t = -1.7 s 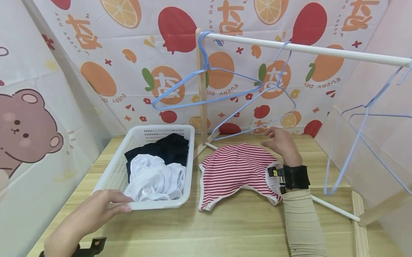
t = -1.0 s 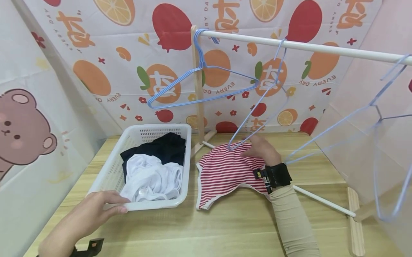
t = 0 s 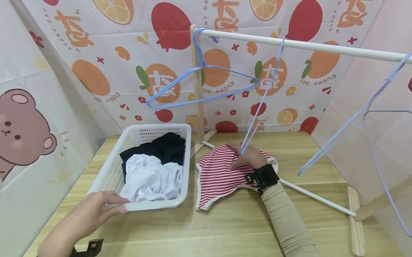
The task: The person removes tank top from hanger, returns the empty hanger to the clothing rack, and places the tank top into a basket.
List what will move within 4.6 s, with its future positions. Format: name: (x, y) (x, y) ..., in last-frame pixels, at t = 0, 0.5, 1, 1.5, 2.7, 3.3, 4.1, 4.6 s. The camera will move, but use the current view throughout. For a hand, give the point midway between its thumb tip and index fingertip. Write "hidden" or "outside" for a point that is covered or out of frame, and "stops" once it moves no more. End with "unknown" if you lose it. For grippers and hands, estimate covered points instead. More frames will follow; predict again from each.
red and white striped tank top: (232, 170) (231, 173) (230, 173) (231, 173) (228, 169) (227, 167) (225, 163) (223, 160)
right hand: (217, 156) (218, 163) (223, 164) (225, 160) (224, 154) (223, 153) (223, 148) (223, 145)

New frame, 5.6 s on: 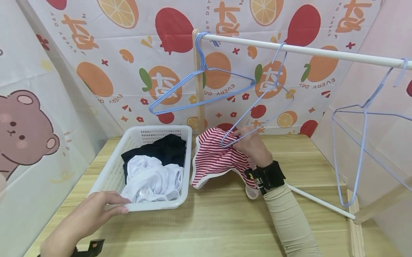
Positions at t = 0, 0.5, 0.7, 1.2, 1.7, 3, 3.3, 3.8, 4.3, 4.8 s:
red and white striped tank top: (221, 156) (221, 157) (221, 157) (219, 153) (216, 150) (207, 146) (205, 144) (200, 143) (196, 142) (192, 140)
right hand: (222, 141) (222, 142) (222, 141) (223, 139) (213, 136) (203, 131) (201, 128) (197, 127) (193, 127) (189, 126)

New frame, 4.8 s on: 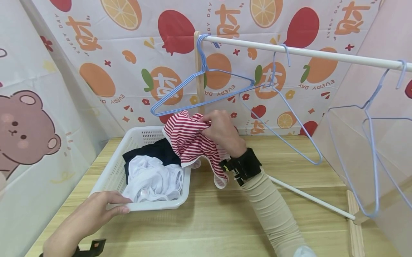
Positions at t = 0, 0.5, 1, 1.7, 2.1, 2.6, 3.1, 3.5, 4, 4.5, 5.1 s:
red and white striped tank top: (193, 140) (190, 139) (187, 137) (179, 134) (176, 133) (172, 132) (168, 130) (166, 130) (159, 131) (152, 133) (145, 133)
right hand: (190, 126) (186, 124) (184, 121) (179, 118) (177, 117) (174, 115) (171, 114) (168, 113) (163, 113) (155, 115) (150, 115)

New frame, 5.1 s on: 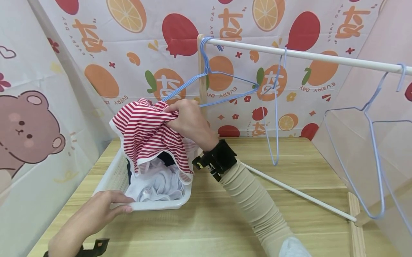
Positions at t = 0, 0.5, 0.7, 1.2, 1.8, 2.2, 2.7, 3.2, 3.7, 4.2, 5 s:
red and white striped tank top: (149, 133) (145, 134) (142, 134) (140, 132) (138, 131) (137, 131) (139, 133) (141, 135) (144, 136) (148, 138) (151, 142)
right hand: (154, 116) (149, 117) (147, 116) (144, 116) (142, 115) (142, 116) (143, 117) (145, 118) (148, 120) (151, 121) (151, 124)

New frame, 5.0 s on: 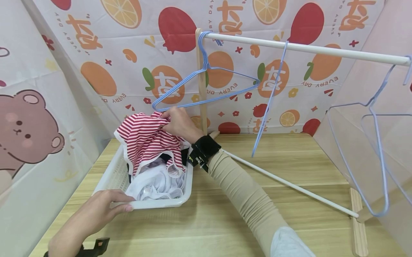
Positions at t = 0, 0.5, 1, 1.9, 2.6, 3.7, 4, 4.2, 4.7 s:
red and white striped tank top: (149, 141) (151, 144) (152, 147) (152, 153) (152, 158) (152, 162) stops
right hand: (150, 123) (151, 126) (151, 129) (149, 139) (147, 145) (148, 151) (148, 153) stops

